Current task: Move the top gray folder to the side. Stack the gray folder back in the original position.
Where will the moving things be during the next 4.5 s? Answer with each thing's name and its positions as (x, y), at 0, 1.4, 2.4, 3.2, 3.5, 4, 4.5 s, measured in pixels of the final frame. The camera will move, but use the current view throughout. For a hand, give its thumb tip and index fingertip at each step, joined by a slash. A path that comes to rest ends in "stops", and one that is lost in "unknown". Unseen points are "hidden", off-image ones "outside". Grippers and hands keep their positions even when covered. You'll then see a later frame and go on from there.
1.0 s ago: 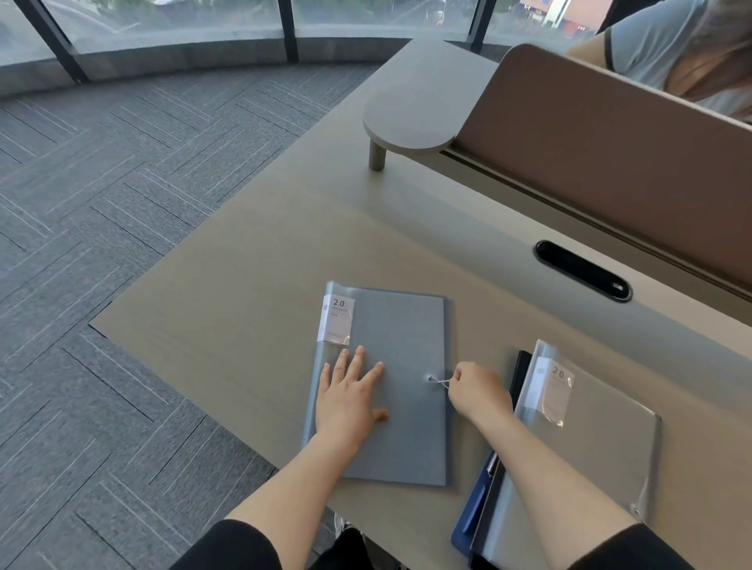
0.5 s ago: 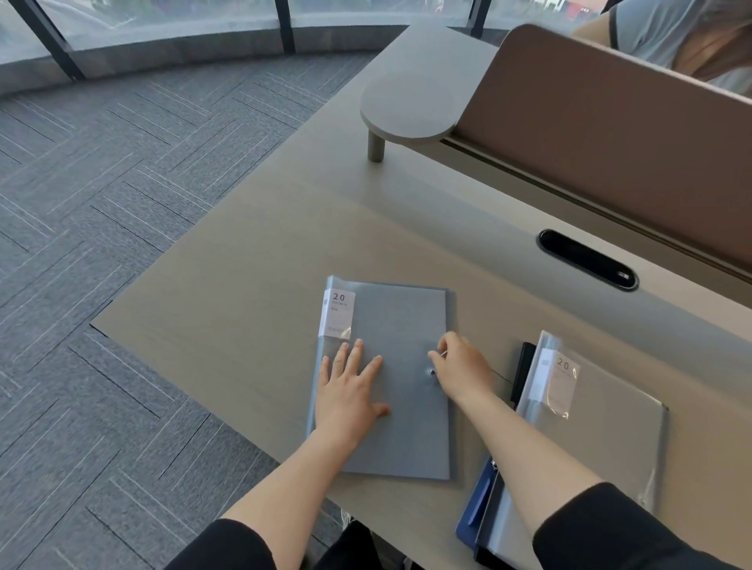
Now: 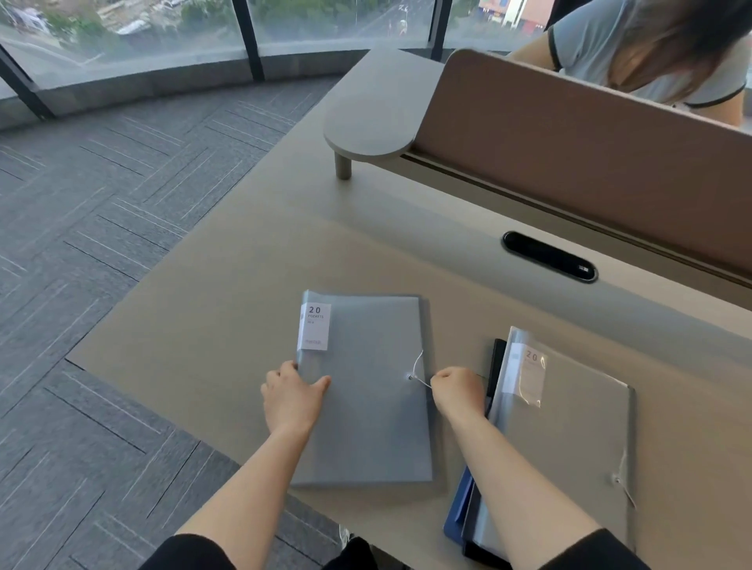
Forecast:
translucent gray folder with cord: (363, 388) (564, 444) (568, 471) (565, 473) (562, 476) (565, 479) (554, 480)
stack of gray, black and blue folders: (555, 449) (555, 449) (555, 449) (555, 449) (555, 449) (555, 449) (549, 492)
left hand: (326, 378)/(291, 368) (511, 399)/(508, 390) (524, 436)/(529, 432) (524, 441)/(511, 416) (523, 441)/(505, 411) (524, 441)/(506, 418) (524, 443)/(508, 448)
right hand: (444, 391)/(441, 391) (638, 459)/(636, 466) (631, 496)/(626, 507) (625, 490)/(630, 499) (625, 496)/(630, 501) (635, 508)/(628, 505) (626, 518)/(614, 520)

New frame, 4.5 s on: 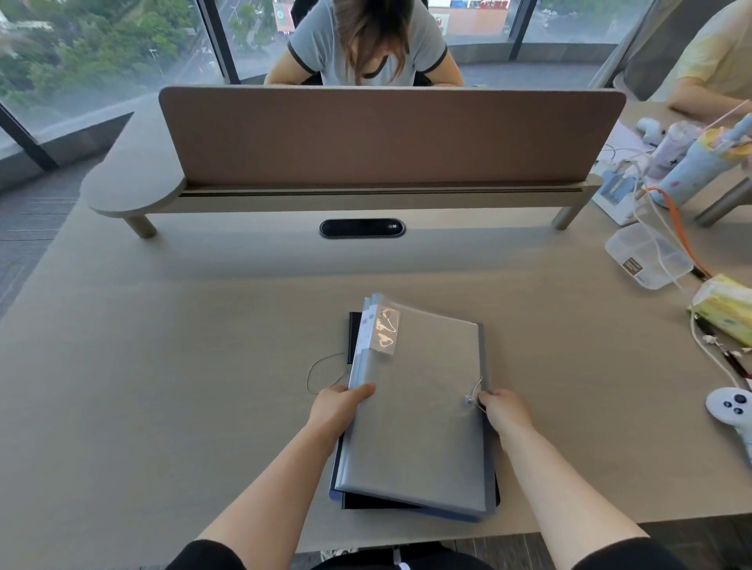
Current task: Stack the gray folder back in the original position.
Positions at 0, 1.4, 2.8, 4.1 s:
translucent gray folder with cord: (416, 404) (413, 413) (414, 400) (123, 354)
stack of gray, black and blue folders: (414, 416) (412, 421) (417, 407) (116, 356)
left hand: (372, 389)/(367, 401) (377, 392)/(372, 401) (379, 380)/(369, 387) (65, 337)/(81, 349)
right hand: (479, 402)/(477, 408) (477, 419)/(479, 425) (473, 397)/(465, 394) (205, 328)/(206, 335)

